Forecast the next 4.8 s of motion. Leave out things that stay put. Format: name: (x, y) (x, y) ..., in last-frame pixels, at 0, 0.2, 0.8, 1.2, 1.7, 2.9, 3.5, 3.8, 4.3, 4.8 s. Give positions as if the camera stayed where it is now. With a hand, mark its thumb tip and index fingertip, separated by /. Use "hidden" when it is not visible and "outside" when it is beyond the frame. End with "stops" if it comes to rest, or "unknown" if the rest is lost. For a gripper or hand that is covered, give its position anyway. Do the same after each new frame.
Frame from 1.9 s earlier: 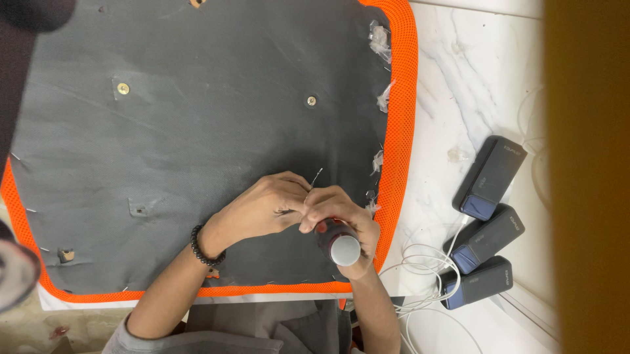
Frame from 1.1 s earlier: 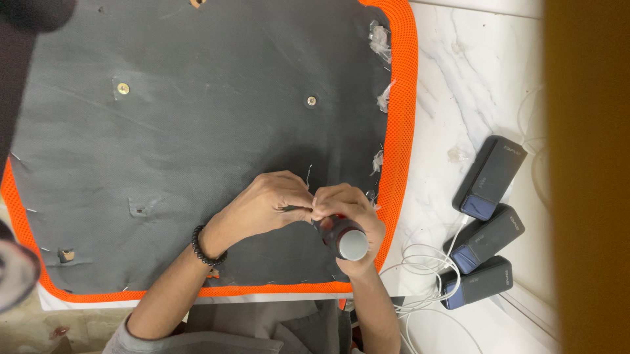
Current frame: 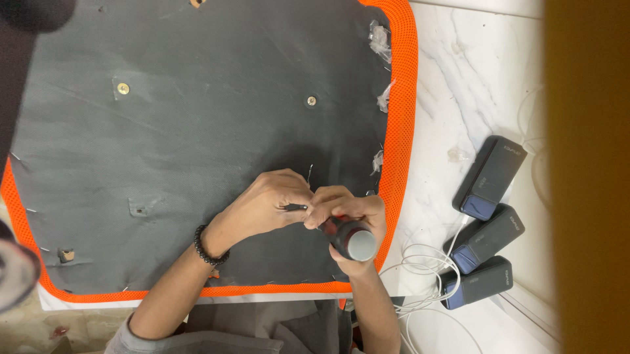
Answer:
red and black screwdriver with silver cap: (348, 236) (356, 231) (341, 213) (344, 228) (338, 231) (326, 231) (331, 247) (330, 238) (338, 241) (345, 232)
right hand: (332, 247)/(338, 214) (337, 246)/(324, 220) (315, 227)/(335, 181) (306, 238)/(326, 200) (322, 237)/(316, 210) (307, 236)/(315, 204) (296, 256)/(308, 218) (320, 231)/(311, 216) (321, 251)/(317, 218) (318, 244)/(326, 208)

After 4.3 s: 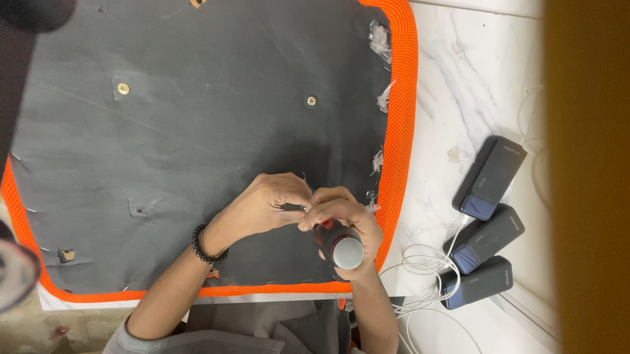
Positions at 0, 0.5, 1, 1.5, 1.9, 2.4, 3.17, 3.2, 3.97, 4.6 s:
red and black screwdriver with silver cap: (338, 242) (344, 233) (357, 222) (353, 228) (353, 231) (343, 247) (341, 244) (341, 250) (347, 245) (349, 228)
left hand: (315, 221)/(314, 209) (317, 221)/(316, 212) (319, 216)/(327, 208) (315, 227)/(317, 210) (320, 224)/(319, 211) (313, 221)/(313, 220) (313, 221)/(318, 217) (313, 224)/(318, 217) (318, 225)/(313, 212) (319, 227)/(317, 212)
right hand: (321, 252)/(317, 219) (318, 245)/(326, 209) (339, 231)/(333, 204) (335, 225)/(328, 213) (328, 237)/(328, 213) (326, 235)/(328, 216) (321, 255)/(320, 223) (319, 261)/(321, 223) (307, 253)/(322, 218) (332, 219)/(337, 199)

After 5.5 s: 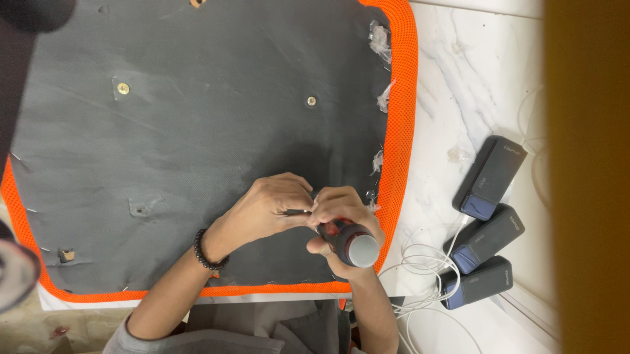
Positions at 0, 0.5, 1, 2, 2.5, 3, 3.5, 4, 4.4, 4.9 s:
red and black screwdriver with silver cap: (346, 241) (340, 243) (349, 239) (345, 253) (351, 245) (343, 260) (345, 258) (350, 253) (342, 259) (345, 249)
left hand: (320, 226)/(312, 212) (315, 223)/(320, 215) (315, 232)/(325, 220) (312, 221)/(315, 220) (315, 235)/(319, 222) (317, 228)/(312, 216) (314, 229)/(315, 225) (314, 229)/(318, 225) (318, 231)/(317, 218) (316, 230)/(314, 223)
right hand: (306, 250)/(327, 213) (312, 240)/(319, 210) (320, 242)/(321, 213) (315, 244)/(318, 221) (324, 248)/(324, 221) (311, 267)/(326, 230) (321, 267)/(328, 230) (325, 248)/(320, 226) (311, 244)/(317, 226) (319, 259)/(328, 218)

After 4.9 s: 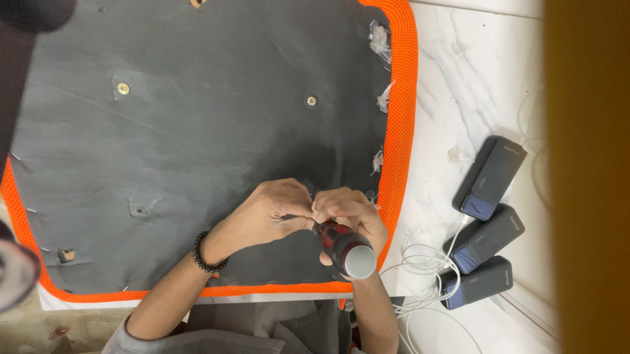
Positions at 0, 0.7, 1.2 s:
red and black screwdriver with silver cap: (345, 249) (353, 231) (339, 260)
right hand: (319, 259)/(328, 218) (331, 245)/(338, 211) (321, 263)/(317, 233)

